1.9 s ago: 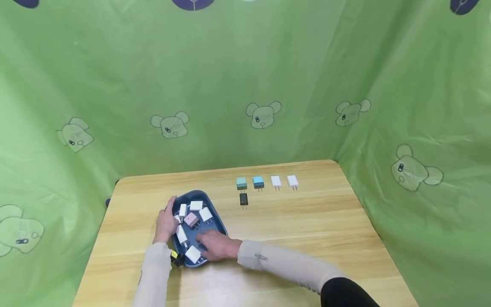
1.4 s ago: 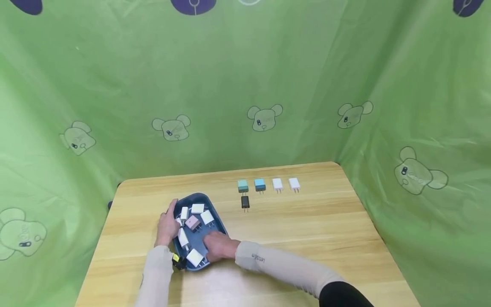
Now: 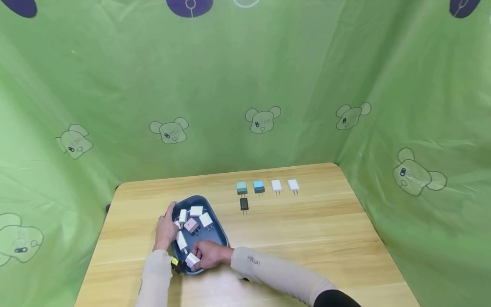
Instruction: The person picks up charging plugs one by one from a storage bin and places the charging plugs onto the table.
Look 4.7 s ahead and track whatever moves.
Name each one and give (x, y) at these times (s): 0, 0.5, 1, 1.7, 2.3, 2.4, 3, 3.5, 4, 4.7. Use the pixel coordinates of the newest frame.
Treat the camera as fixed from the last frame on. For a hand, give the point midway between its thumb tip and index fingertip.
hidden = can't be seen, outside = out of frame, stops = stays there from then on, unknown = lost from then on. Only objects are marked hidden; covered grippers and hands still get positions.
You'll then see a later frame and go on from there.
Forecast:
white charging plug: (193, 260) (195, 257) (195, 251) (198, 238) (207, 219) (211, 215) (237, 197) (251, 195) (256, 198) (258, 201)
right hand: (207, 262) (206, 256) (205, 250) (208, 236) (218, 217) (222, 213) (248, 193) (264, 192) (269, 195) (270, 199)

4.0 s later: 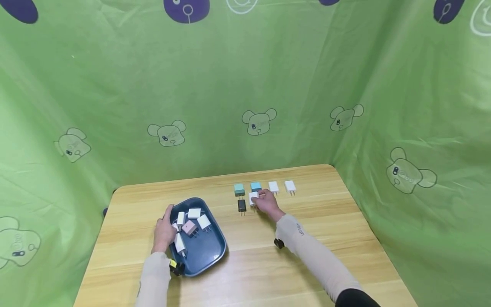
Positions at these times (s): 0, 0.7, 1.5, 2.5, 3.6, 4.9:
right hand: (267, 196) (268, 200) (270, 201) (269, 201) (264, 187) (209, 249)

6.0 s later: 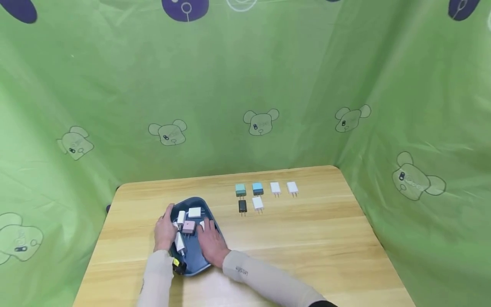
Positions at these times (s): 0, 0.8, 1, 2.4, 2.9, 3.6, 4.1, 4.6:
white charging plug: (203, 224) (199, 238) (198, 240) (205, 225) (212, 218) (230, 202) (241, 196) (254, 193)
right hand: (216, 233) (214, 237) (211, 237) (216, 221) (225, 215) (244, 199) (255, 195) (267, 193)

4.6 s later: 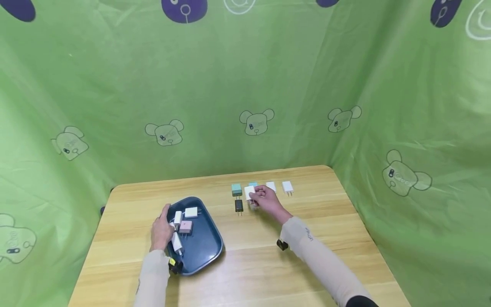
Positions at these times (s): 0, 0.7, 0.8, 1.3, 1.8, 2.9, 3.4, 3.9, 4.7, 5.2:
white charging plug: (250, 193) (260, 195) (261, 194) (265, 194) (271, 197) (271, 204) stops
right hand: (263, 192) (273, 194) (274, 193) (279, 193) (283, 197) (284, 204) (285, 204) (286, 204) (288, 205) (285, 190)

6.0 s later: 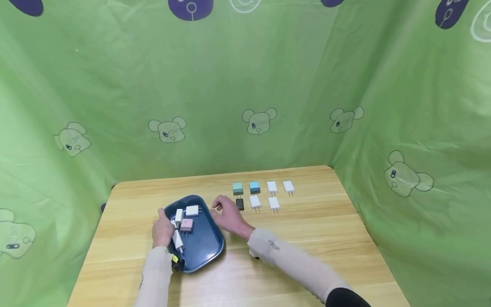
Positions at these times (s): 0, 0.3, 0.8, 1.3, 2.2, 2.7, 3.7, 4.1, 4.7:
right hand: (225, 209) (210, 220) (200, 233) (197, 236) (191, 244) (188, 243) (194, 248) (197, 243) (195, 243)

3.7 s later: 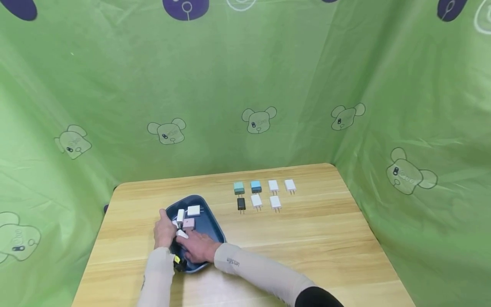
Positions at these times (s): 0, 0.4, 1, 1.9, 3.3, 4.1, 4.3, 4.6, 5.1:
large white charging plug: (182, 235) (183, 242) (185, 245) (188, 243) (198, 233) (204, 218) (209, 212) (217, 204) (230, 198)
right hand: (195, 248) (198, 243) (196, 244) (200, 241) (208, 229) (216, 213) (220, 206) (228, 198) (243, 191)

